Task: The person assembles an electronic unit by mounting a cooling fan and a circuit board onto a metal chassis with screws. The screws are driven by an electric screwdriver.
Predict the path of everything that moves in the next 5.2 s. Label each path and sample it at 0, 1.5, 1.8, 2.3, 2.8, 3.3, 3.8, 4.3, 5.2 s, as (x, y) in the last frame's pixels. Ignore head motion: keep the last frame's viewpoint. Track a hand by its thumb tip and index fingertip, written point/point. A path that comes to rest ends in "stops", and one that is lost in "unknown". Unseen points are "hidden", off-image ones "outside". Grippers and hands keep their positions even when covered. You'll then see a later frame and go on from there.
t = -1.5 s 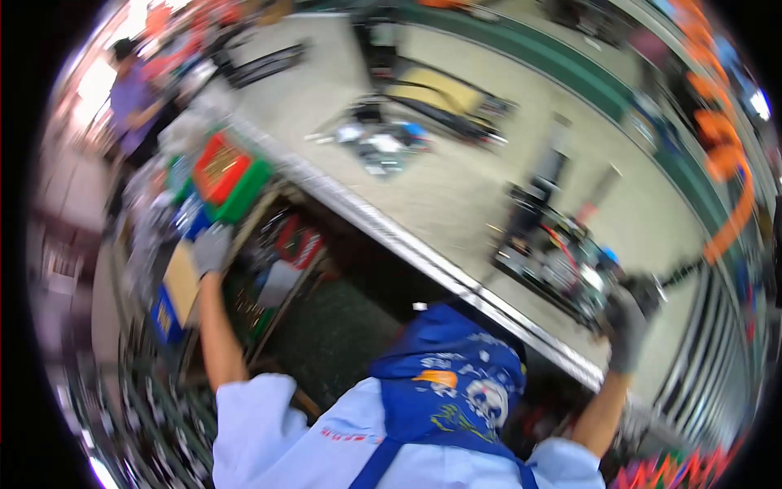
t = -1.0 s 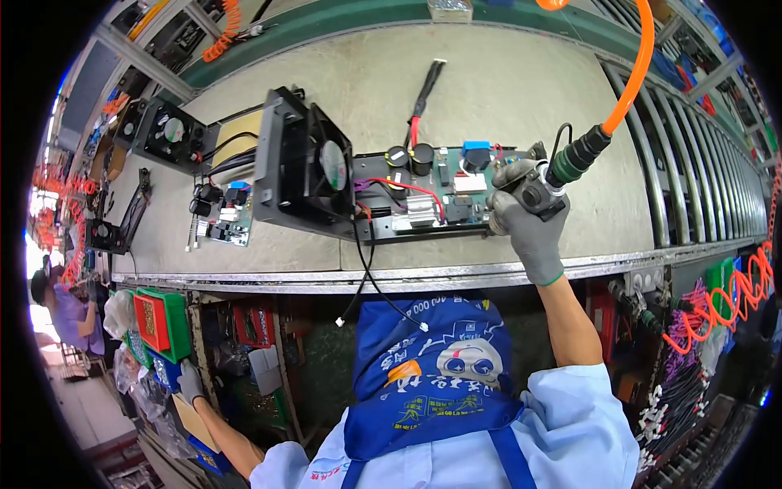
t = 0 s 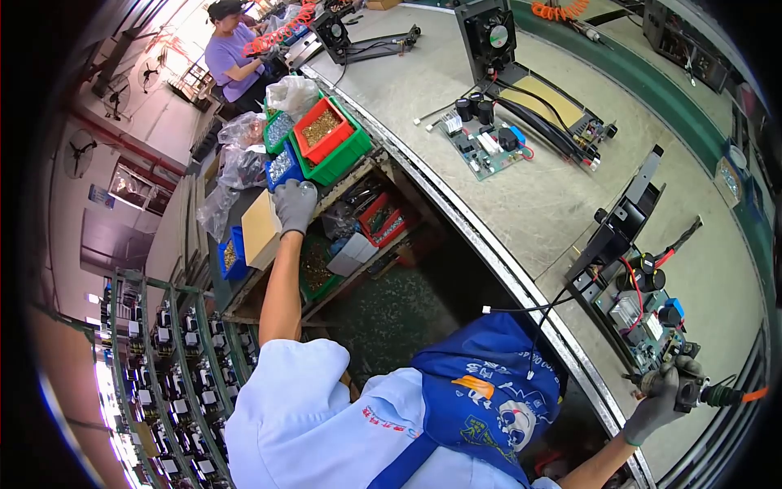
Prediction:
electric screwdriver with orange hose: (688, 391) (678, 404) (668, 408) (655, 416) (656, 417) (666, 417) (663, 400) (657, 390) (708, 412)
small round dish of screws: hidden (431, 242) (582, 362) stops
left hand: (313, 187)/(293, 183) (442, 268)/(421, 206) (561, 383)/(604, 340) (563, 388)/(598, 357) (566, 392)/(604, 358) (563, 389)/(601, 354) stops
right hand: (670, 372)/(684, 362) (661, 371)/(675, 368) (656, 376)/(673, 372) (643, 380)/(664, 380) (640, 383)/(660, 383) (648, 382)/(668, 380) (641, 363)/(659, 359) (631, 356)/(655, 351) (699, 374)/(715, 373)

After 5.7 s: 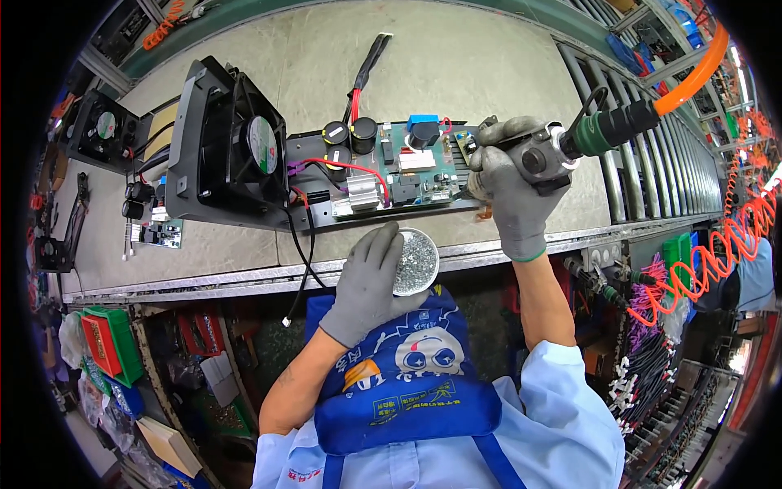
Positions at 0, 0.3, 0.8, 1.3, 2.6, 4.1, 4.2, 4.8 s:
electric screwdriver with orange hose: (545, 155) (551, 161) (549, 157) (506, 207) (372, 137) (466, 204) (472, 197) (523, 45)
right hand: (484, 152)/(506, 127) (483, 154)/(500, 138) (481, 156)/(500, 134) (428, 206)/(446, 177) (314, 170)/(316, 129) (405, 209)/(415, 184) (408, 206)/(416, 186) (477, 44)/(489, 38)

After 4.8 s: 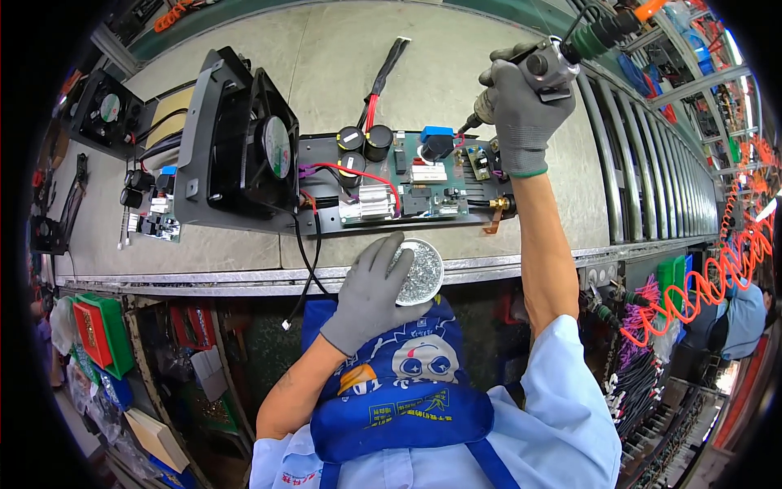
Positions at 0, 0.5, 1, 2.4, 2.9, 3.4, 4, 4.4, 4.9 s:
electric screwdriver with orange hose: (545, 67) (523, 71) (511, 59) (503, 227) (484, 229) (531, 199) (394, 31) (386, 45) outside
right hand: (500, 61)/(512, 57) (481, 72)/(491, 64) (475, 67)/(483, 62) (433, 220)/(447, 197) (421, 228)/(432, 207) (444, 202)/(467, 160) (345, 57)/(351, 36) (336, 71)/(341, 46) outside

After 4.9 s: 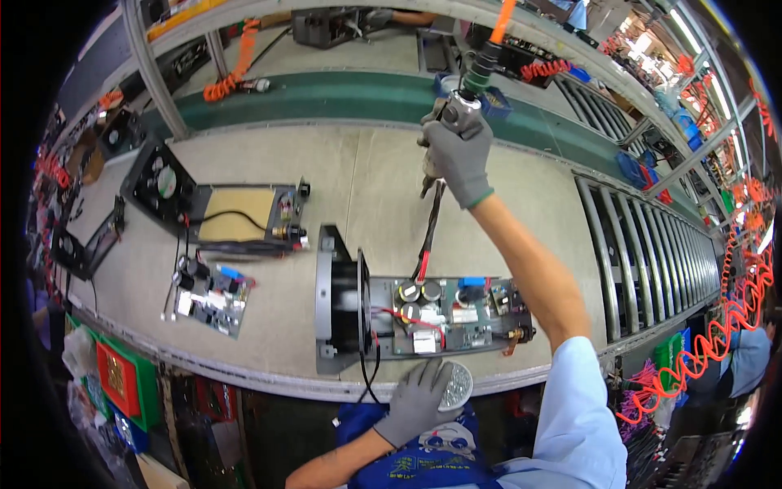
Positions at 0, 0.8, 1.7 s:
small round dish of screws: (451, 385) (454, 391) (355, 424)
left hand: (458, 411)/(448, 365) (462, 418)/(455, 372) (378, 437)/(330, 405)
right hand: (430, 122)/(433, 114) (442, 36)/(454, 32) (468, 342)/(458, 333)

